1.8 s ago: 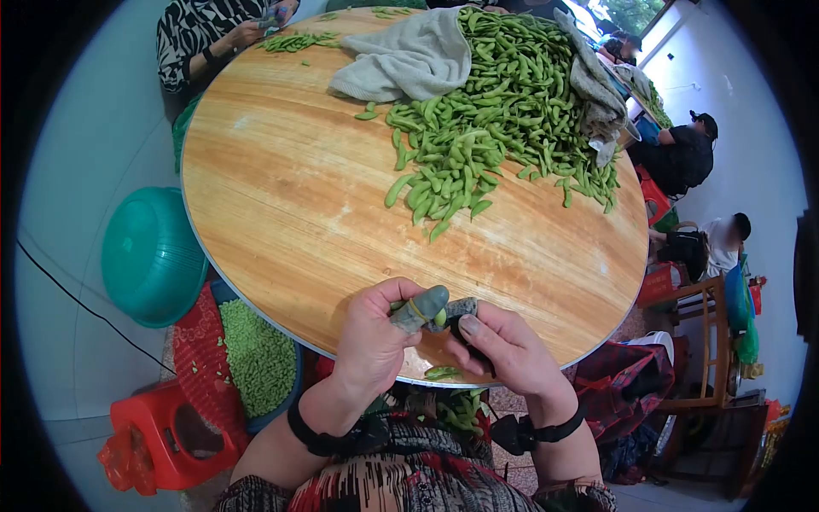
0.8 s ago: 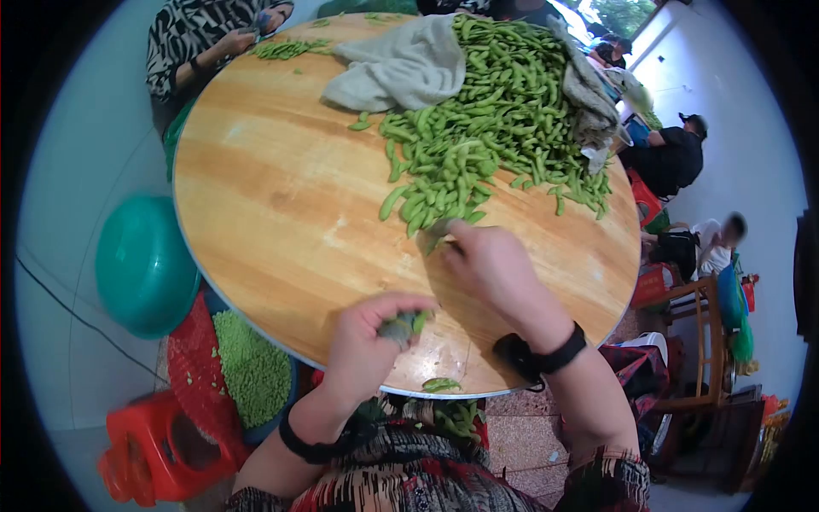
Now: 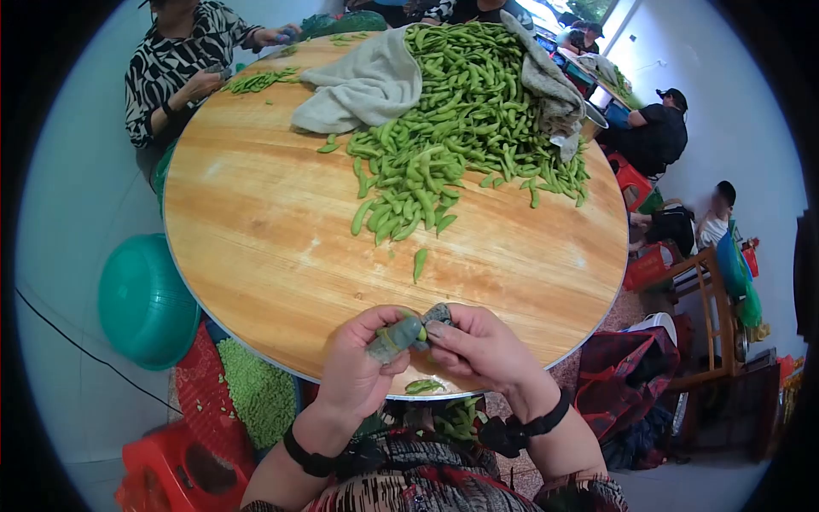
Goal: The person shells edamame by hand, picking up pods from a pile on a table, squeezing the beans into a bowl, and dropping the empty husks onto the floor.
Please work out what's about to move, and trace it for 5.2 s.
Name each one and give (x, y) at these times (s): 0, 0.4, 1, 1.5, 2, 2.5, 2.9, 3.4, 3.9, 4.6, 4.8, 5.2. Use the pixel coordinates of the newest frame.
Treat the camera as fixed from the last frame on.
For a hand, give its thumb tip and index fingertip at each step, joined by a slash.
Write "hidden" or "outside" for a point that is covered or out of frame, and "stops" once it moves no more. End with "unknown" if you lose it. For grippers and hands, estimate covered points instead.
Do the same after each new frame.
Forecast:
green edamame pod: (421, 333) (408, 321) (394, 322) hidden hidden hidden hidden hidden hidden hidden hidden hidden
green edamame pod: (420, 264) (420, 264) (420, 264) (405, 318) (408, 337) (406, 340) (410, 328) hidden hidden hidden hidden hidden
green edamame pod: (445, 223) (445, 223) (445, 223) (445, 223) (445, 223) (445, 223) (445, 223) (447, 214) (439, 334) (423, 342) (404, 311) (375, 305)
left hand: (402, 332)/(409, 309) (400, 327)/(398, 319) (388, 332)/(393, 310) (393, 333)/(407, 307) (402, 342)/(399, 333) (401, 342)/(401, 330) (421, 333)/(414, 315) (428, 372)/(454, 335) (416, 334)/(428, 307) (418, 347)/(414, 330) (415, 324)/(404, 317) (366, 313)/(377, 296)
right hand: (431, 327)/(431, 346) (432, 339)/(434, 361) (430, 295)/(434, 288) (415, 323)/(425, 341) (425, 340)/(420, 357) (431, 351)/(429, 370) (431, 330)/(426, 336) (452, 229)/(462, 216) (446, 324)/(442, 335) (432, 340)/(425, 353) (420, 323)/(411, 330) (396, 196)/(412, 193)

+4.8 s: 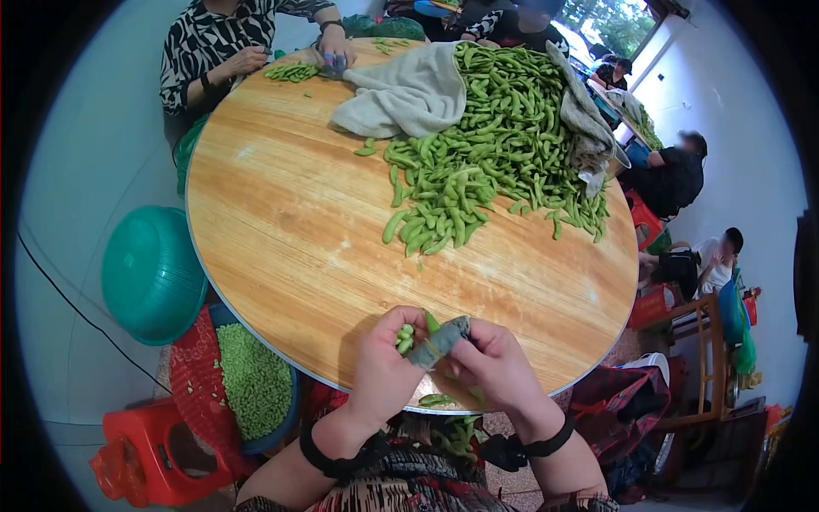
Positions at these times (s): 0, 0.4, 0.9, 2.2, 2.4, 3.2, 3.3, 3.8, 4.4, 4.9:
green edamame pod: (433, 325) (400, 315) hidden hidden hidden hidden hidden hidden hidden hidden
green edamame pod: hidden hidden (458, 270) (422, 320) (431, 338) hidden hidden hidden hidden hidden
green edamame pod: hidden hidden hidden hidden hidden (467, 355) (458, 341) (443, 335) (449, 315) (457, 328)
left hand: (443, 340)/(434, 331) (395, 323)/(409, 308) (429, 331)/(435, 300) (407, 337)/(423, 309) (417, 354)/(437, 328) (447, 345)/(453, 330) (437, 337)/(442, 323) (440, 339)/(443, 325) (453, 342)/(450, 309) (445, 352)/(464, 314)
right hand: (448, 339)/(438, 345) (434, 211)/(450, 210) (466, 284)/(476, 282) (445, 250)/(453, 249) (445, 244)/(459, 241) (482, 313)/(478, 318) (474, 339)/(468, 340) (467, 349)/(458, 365) (469, 339)/(455, 351) (466, 338)/(464, 335)

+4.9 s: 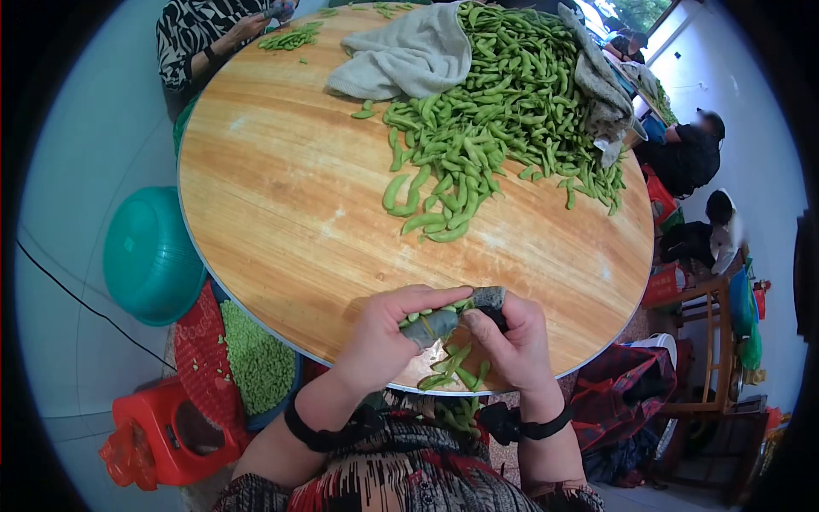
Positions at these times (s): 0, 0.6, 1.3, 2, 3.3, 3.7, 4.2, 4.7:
green edamame pod: hidden hidden hidden hidden (467, 311) (454, 293) (462, 294) (458, 316)
left hand: (444, 331)/(466, 289) (449, 329)/(471, 300) (442, 315)/(443, 294) (232, 352)/(229, 336) (467, 304)/(467, 310) (471, 311)/(467, 305) (464, 316)/(472, 274) (455, 315)/(475, 280)
right hand: (468, 317)/(465, 312) (476, 308)/(471, 310) (467, 292)/(466, 296) (468, 290)/(473, 271) (491, 322)/(482, 338) (476, 321)/(472, 322) (475, 303)/(472, 294) (466, 305)/(478, 306)

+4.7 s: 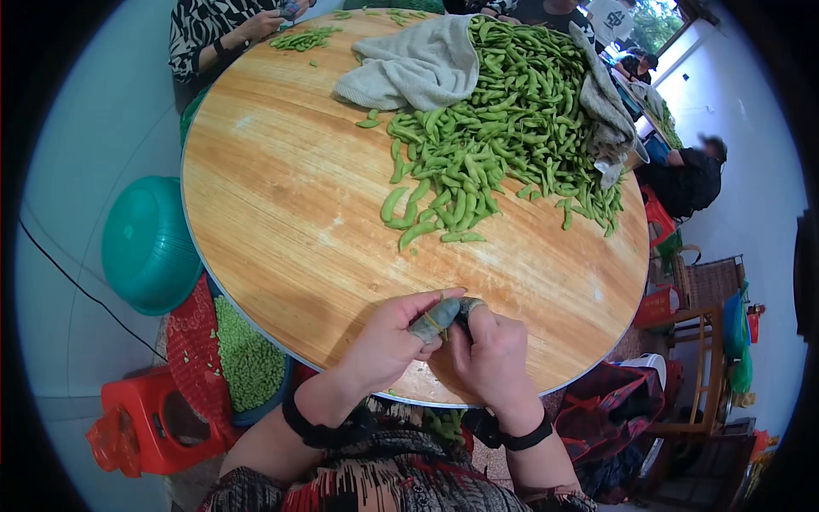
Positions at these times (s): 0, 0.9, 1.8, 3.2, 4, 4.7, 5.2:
green edamame pod: (447, 330) (450, 358) (449, 373) hidden hidden hidden hidden
green edamame pod: (470, 237) (470, 237) hidden (437, 301) hidden hidden hidden
green edamame pod: hidden hidden hidden hidden (461, 314) (456, 350) (451, 341)
left hand: (444, 330)/(466, 297) (437, 323)/(447, 316) (432, 360)/(452, 344) (437, 330)/(438, 321) (412, 323)/(421, 295) (432, 350)/(438, 340) (437, 358)/(443, 343)
right hand: (456, 320)/(467, 322) (465, 346)/(457, 349) (463, 246)/(475, 255) (452, 340)/(442, 350) (459, 330)/(466, 335) (451, 364)/(439, 378) (448, 357)/(435, 364)

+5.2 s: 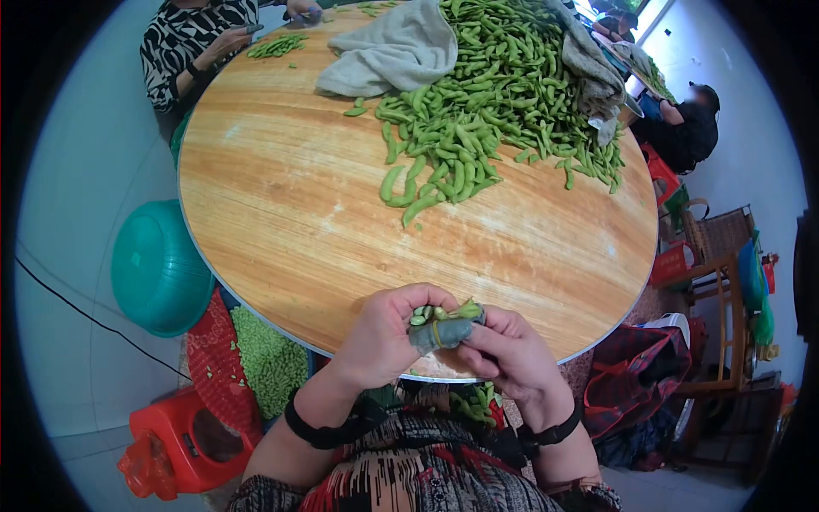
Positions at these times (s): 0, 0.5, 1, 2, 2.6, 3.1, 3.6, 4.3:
green edamame pod: (466, 310) (416, 289) hidden hidden hidden hidden hidden hidden
green edamame pod: (418, 207) (418, 207) (452, 244) (442, 315) (443, 270) (437, 270) hidden hidden
green edamame pod: (415, 173) (415, 173) (415, 173) (415, 173) (415, 173) (415, 173) (415, 173) (430, 283)
left hand: (454, 329)/(459, 312) (404, 288)/(408, 263) (424, 321)/(443, 302) (436, 295)/(444, 290) (426, 265)/(435, 244) (417, 283)/(435, 254) (314, 294)/(324, 263) (377, 329)/(389, 297)
right hand: (465, 326)/(453, 336) (438, 295)/(449, 306) (474, 255)/(467, 263) (462, 311)/(452, 332) (443, 294)/(455, 299) (433, 299)/(445, 304) (429, 384)/(441, 368) (443, 284)/(437, 293)

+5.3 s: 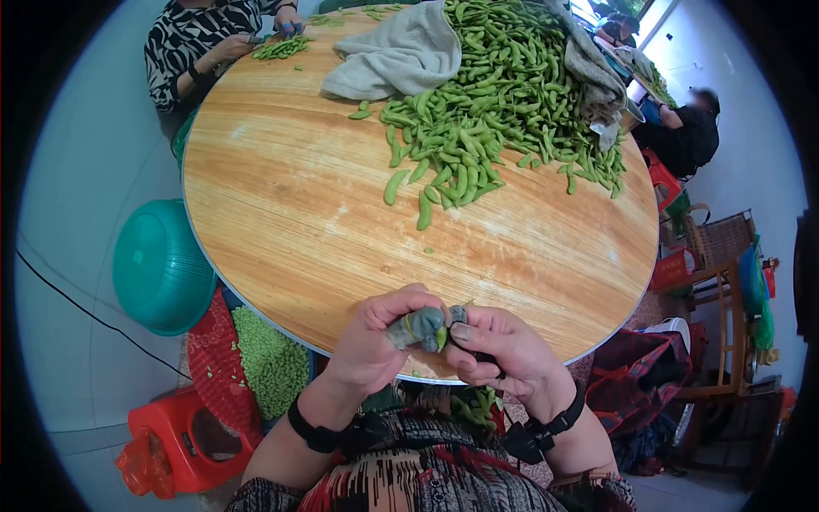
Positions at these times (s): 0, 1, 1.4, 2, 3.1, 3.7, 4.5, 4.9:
green edamame pod: (442, 337) (437, 308) (398, 281) hidden hidden hidden hidden hidden
green edamame pod: (424, 211) (424, 211) (415, 207) (438, 295) (395, 267) (444, 375) hidden hidden
green edamame pod: (393, 187) (393, 187) (393, 187) (393, 187) (393, 187) (439, 253) (457, 320) (448, 230)
left hand: (431, 329)/(441, 311) (441, 317)/(442, 301) (373, 296)/(393, 266) (437, 298)/(443, 284) (395, 268)/(400, 257) (428, 325)/(444, 286) (454, 301)/(461, 296) (452, 238)/(450, 203)
right hand: (458, 327)/(446, 337) (451, 314)/(452, 323) (425, 217)/(442, 214) (451, 319)/(471, 316) (424, 245)/(435, 272) (464, 278)/(471, 278) (473, 316)/(461, 335) (471, 232)/(474, 257)

